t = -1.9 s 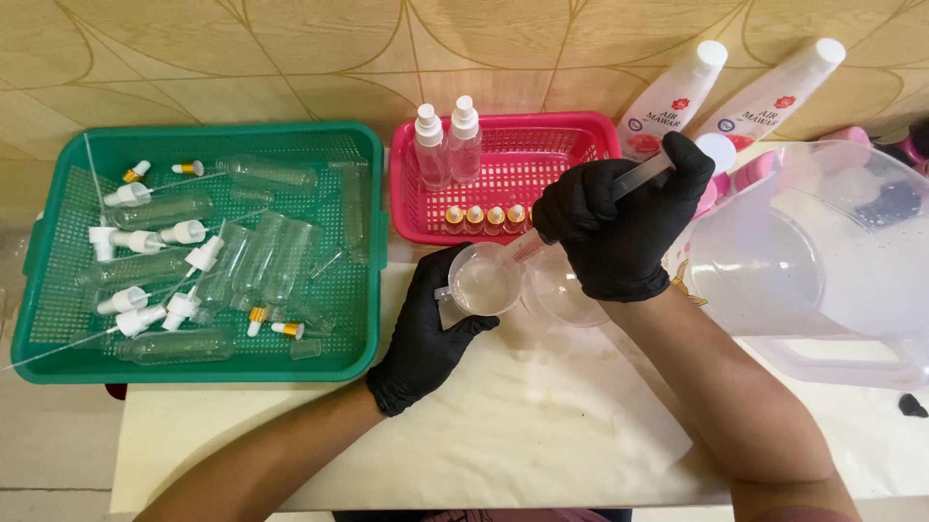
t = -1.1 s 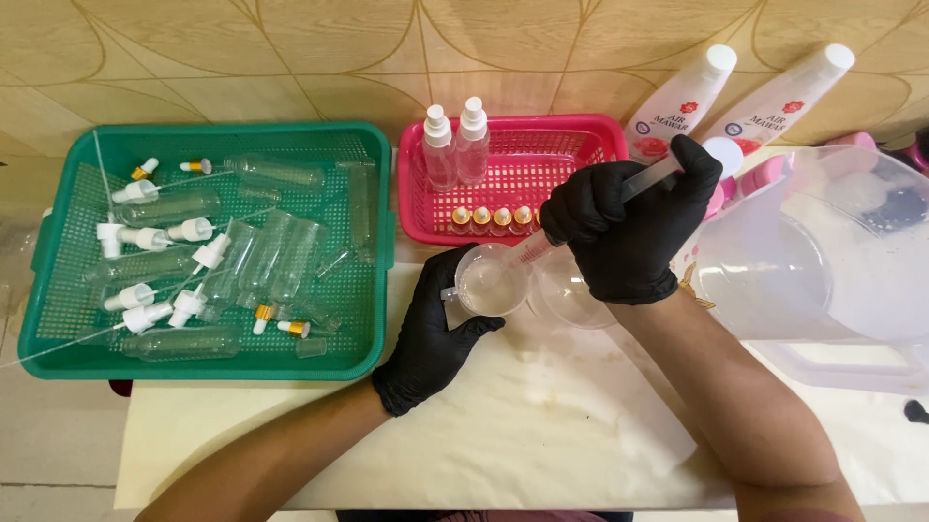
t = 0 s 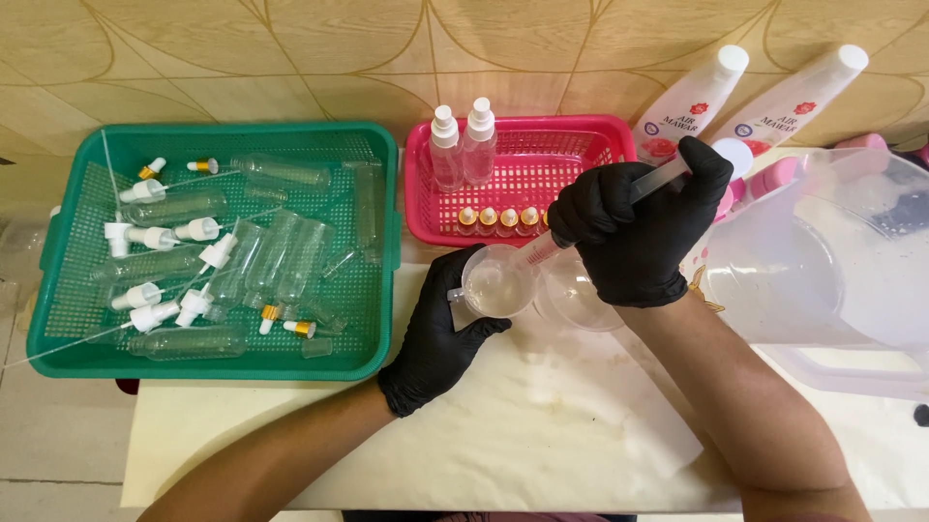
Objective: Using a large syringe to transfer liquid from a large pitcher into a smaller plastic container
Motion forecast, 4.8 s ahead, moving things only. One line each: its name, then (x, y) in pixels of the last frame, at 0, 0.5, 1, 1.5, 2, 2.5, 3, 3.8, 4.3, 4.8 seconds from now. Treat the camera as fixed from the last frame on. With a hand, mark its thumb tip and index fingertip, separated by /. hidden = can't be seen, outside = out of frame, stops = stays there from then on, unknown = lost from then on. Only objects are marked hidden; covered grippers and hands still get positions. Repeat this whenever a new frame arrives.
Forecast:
right hand: (677, 146)/(633, 218) (674, 138)/(625, 214) (705, 130)/(618, 183) (690, 146)/(632, 229) (680, 154)/(636, 229) (679, 155)/(638, 228) stops

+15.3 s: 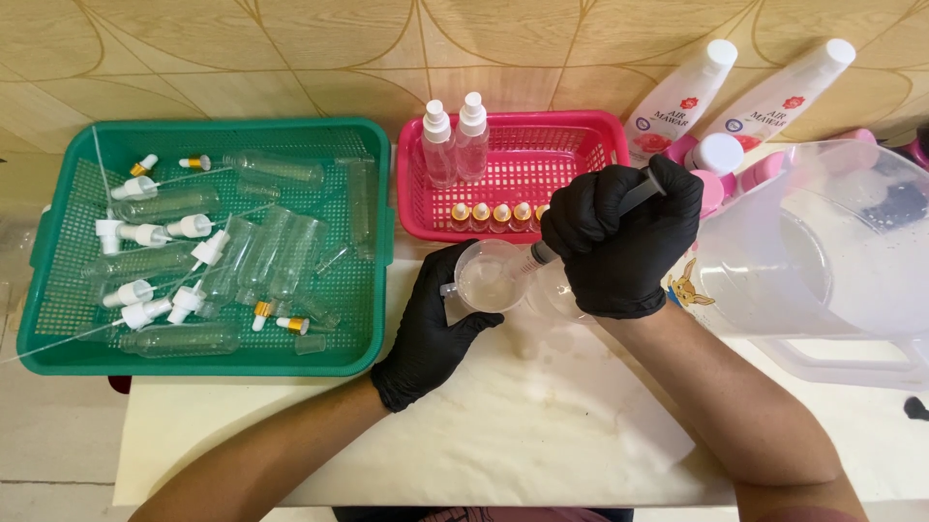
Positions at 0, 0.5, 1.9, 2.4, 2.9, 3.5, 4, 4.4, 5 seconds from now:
right hand: (649, 163)/(619, 225) (669, 167)/(622, 226) (675, 166)/(629, 221) (675, 163)/(628, 221) (676, 164)/(630, 224) (680, 165)/(620, 223) (685, 162)/(629, 224) (679, 164)/(630, 224) (675, 166)/(629, 226)

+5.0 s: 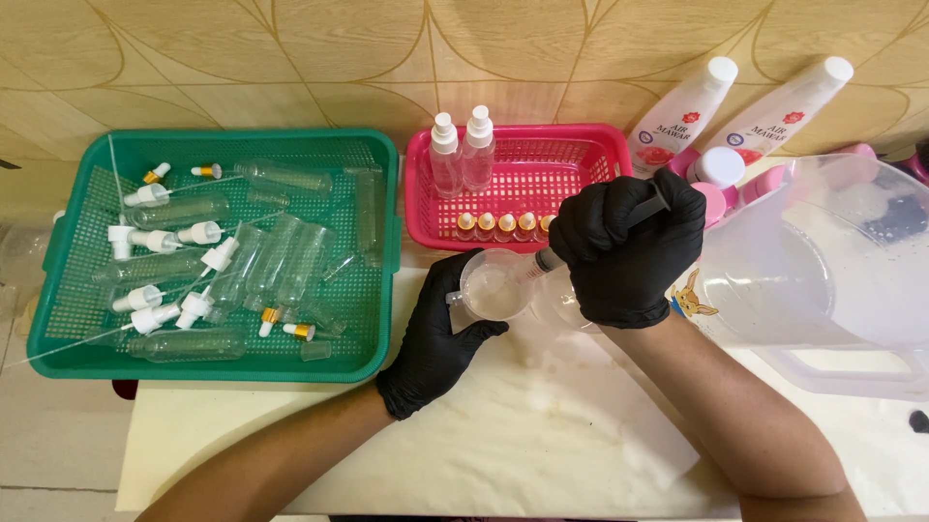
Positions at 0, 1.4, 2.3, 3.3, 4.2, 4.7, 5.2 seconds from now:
large clear plastic syringe: (592, 229) (590, 232) (589, 232) (588, 234) (589, 233) (581, 231) (561, 213)
right hand: (672, 182)/(627, 239) (664, 172)/(621, 241) (671, 177)/(626, 238) (669, 185)/(618, 239) (660, 180)/(623, 238) (672, 179)/(620, 222) (650, 164)/(555, 187)

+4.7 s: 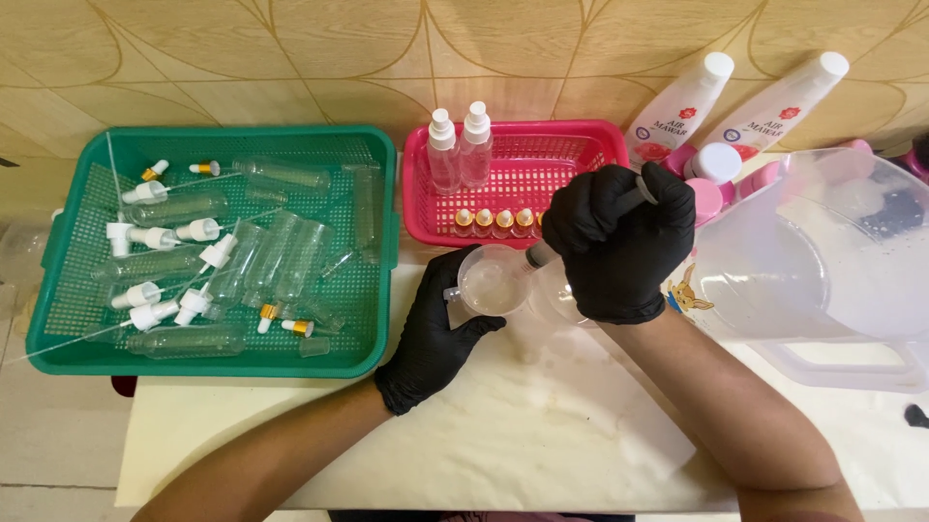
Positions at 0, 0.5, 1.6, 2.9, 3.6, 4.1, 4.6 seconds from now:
large clear plastic syringe: (578, 226) (557, 208) (587, 227) stops
right hand: (668, 174)/(616, 217) (645, 158)/(551, 181) (663, 167)/(627, 232) (663, 168)/(622, 235) (657, 172)/(613, 234) stops

